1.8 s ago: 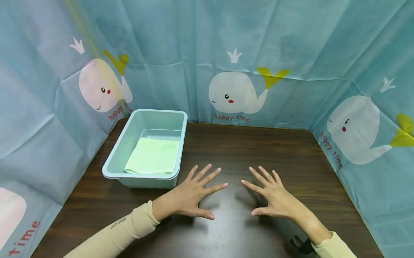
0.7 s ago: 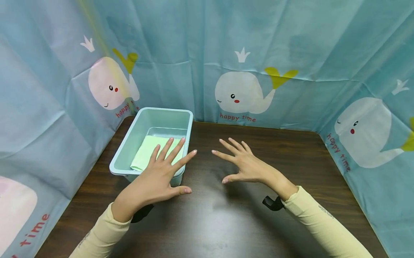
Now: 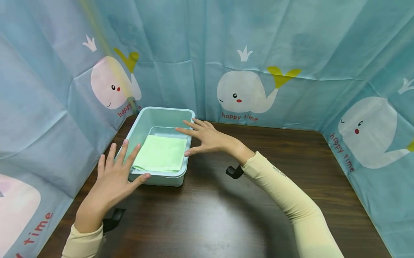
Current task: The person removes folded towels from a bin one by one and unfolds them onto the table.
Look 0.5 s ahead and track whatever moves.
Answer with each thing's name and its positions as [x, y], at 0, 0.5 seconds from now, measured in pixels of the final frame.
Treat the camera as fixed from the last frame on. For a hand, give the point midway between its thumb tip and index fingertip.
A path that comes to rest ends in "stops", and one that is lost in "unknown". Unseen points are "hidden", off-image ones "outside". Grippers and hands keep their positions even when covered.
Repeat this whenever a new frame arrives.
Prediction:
left hand: [139, 160] [125, 159]
right hand: [176, 142] [154, 128]

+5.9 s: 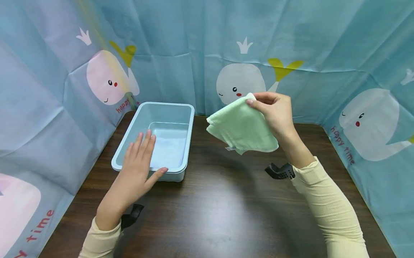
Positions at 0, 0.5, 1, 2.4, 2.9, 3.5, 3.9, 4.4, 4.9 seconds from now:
light green towel: [244, 125] [231, 157] [234, 164] [233, 169] stops
left hand: [155, 153] [188, 161] [208, 176] [208, 181] unknown
right hand: [244, 97] [244, 131] [245, 142] [247, 153] [248, 151] [221, 159] [213, 161] stops

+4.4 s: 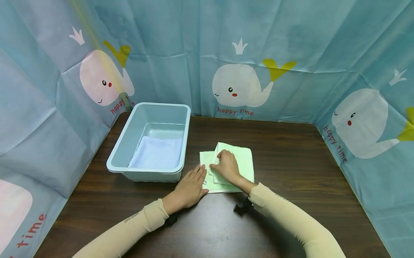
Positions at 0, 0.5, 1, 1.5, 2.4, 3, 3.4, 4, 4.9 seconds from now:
light green towel: [229, 168] [229, 169] [229, 169] [229, 169] [236, 168] [244, 170] stops
right hand: [210, 163] [209, 162] [213, 160] [215, 158] [255, 149] [285, 160] [286, 171] [285, 174] [260, 157]

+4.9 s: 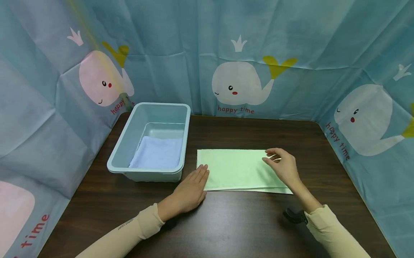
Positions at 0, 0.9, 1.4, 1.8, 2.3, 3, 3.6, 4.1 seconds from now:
light green towel: [243, 170] [245, 171] [245, 170] [245, 170] [245, 170] [242, 166] [242, 161] [242, 159]
left hand: [203, 183] [193, 195] [197, 204] [201, 205] stops
right hand: [261, 156] [199, 189] [201, 180] [201, 179] [204, 167] [206, 139] [199, 126] [198, 127]

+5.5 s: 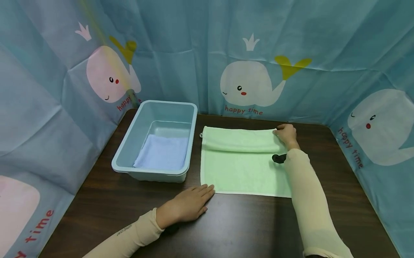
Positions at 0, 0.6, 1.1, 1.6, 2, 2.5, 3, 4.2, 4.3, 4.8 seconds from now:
light green towel: [248, 161] [246, 162] [244, 162] [244, 163] [244, 164] [244, 164] stops
left hand: [207, 202] [205, 204] [203, 206] [206, 207] [205, 206] [208, 210] [207, 209] [206, 197] [203, 192] [155, 159]
right hand: [273, 129] [276, 127] [275, 127] [274, 131] [274, 131] [274, 133] [274, 133] [251, 123] [244, 121] [209, 116]

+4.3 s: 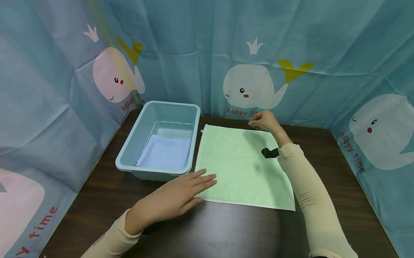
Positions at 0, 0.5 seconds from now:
left hand: [205, 191] [159, 158]
right hand: [247, 123] [212, 117]

